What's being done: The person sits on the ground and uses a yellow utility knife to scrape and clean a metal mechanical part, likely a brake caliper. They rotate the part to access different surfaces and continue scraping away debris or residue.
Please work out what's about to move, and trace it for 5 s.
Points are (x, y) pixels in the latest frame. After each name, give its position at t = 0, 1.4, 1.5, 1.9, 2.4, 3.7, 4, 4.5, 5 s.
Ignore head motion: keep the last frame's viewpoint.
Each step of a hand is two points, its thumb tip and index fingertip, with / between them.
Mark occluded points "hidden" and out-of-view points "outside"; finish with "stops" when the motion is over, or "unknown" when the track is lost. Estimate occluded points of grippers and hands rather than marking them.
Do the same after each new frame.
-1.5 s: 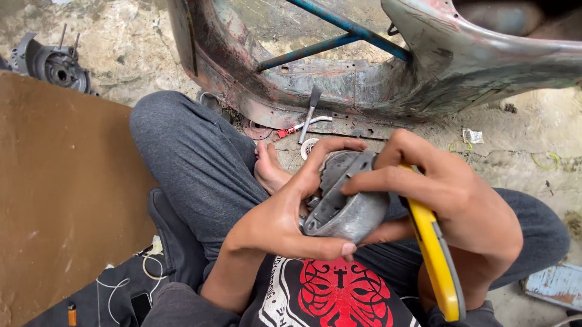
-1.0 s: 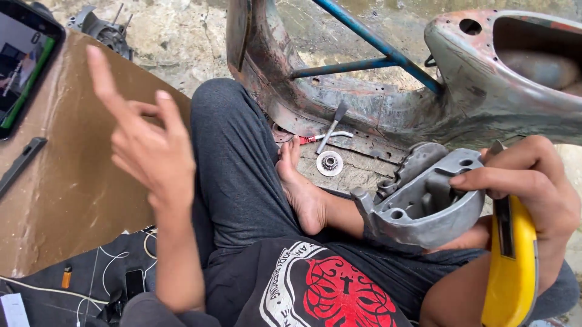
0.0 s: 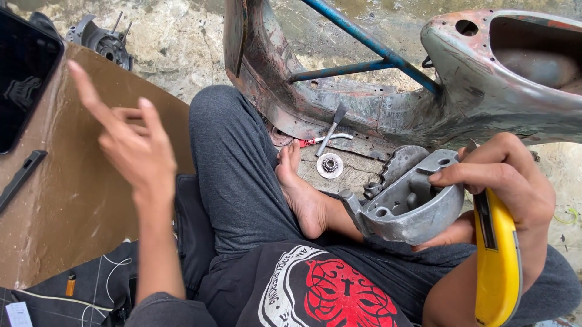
grey cast metal housing: (407, 198) (411, 184) (405, 182) (409, 182) (412, 194) (396, 198) (405, 197) (410, 196) (411, 195)
yellow utility knife: (497, 245) outside outside outside outside (535, 309) (575, 306) (575, 293) (577, 288)
left hand: (142, 97)/(74, 75) (411, 192)/(419, 162) (405, 191)/(412, 160) (420, 208)/(421, 161) (429, 214)/(402, 200) (413, 231)/(387, 208) (449, 248)/(398, 205) (460, 259)/(403, 206) (461, 255)/(400, 204)
right hand: (414, 242)/(443, 180) (539, 189)/(557, 154) (527, 206)/(554, 184) (482, 260)/(518, 231) (474, 250)/(515, 262) (439, 260)/(498, 273) (469, 258)/(519, 268) (483, 258)/(530, 264) (485, 252)/(532, 257)

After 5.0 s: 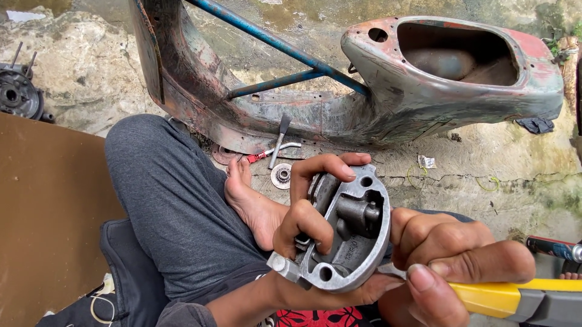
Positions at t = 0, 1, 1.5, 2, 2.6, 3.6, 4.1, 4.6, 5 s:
grey cast metal housing: (340, 229) (338, 233) (335, 232) (334, 232) (329, 226) (328, 223) (325, 219) (323, 217) (321, 216)
yellow utility knife: (496, 299) (492, 294) (489, 290) (488, 287) (481, 280) (479, 269) (480, 259) (478, 256) (477, 255)
left hand: (393, 285)/(330, 241) (390, 273)/(327, 242) (387, 273)/(326, 239) (391, 274)/(326, 237) (380, 270)/(322, 236) (381, 267)/(322, 233) (374, 259)/(321, 229) (373, 256)/(319, 227) (373, 256)/(318, 225)
right hand: (419, 271)/(457, 272) (414, 266)/(453, 268) (408, 264)/(445, 267) (406, 263)/(442, 267) (401, 253)/(439, 254) (398, 249)/(434, 253) (396, 234)/(429, 237) (391, 236)/(425, 240) (391, 232)/(422, 236)

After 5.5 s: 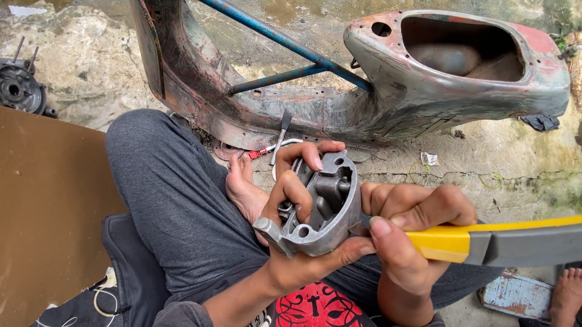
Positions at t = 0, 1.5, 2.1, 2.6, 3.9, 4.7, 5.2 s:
right hand: (383, 224)/(416, 226) (385, 220)/(418, 223) (387, 214)/(422, 216) (383, 225)/(416, 232) (385, 223)/(419, 226) (390, 224)/(423, 228) (388, 220)/(424, 224)

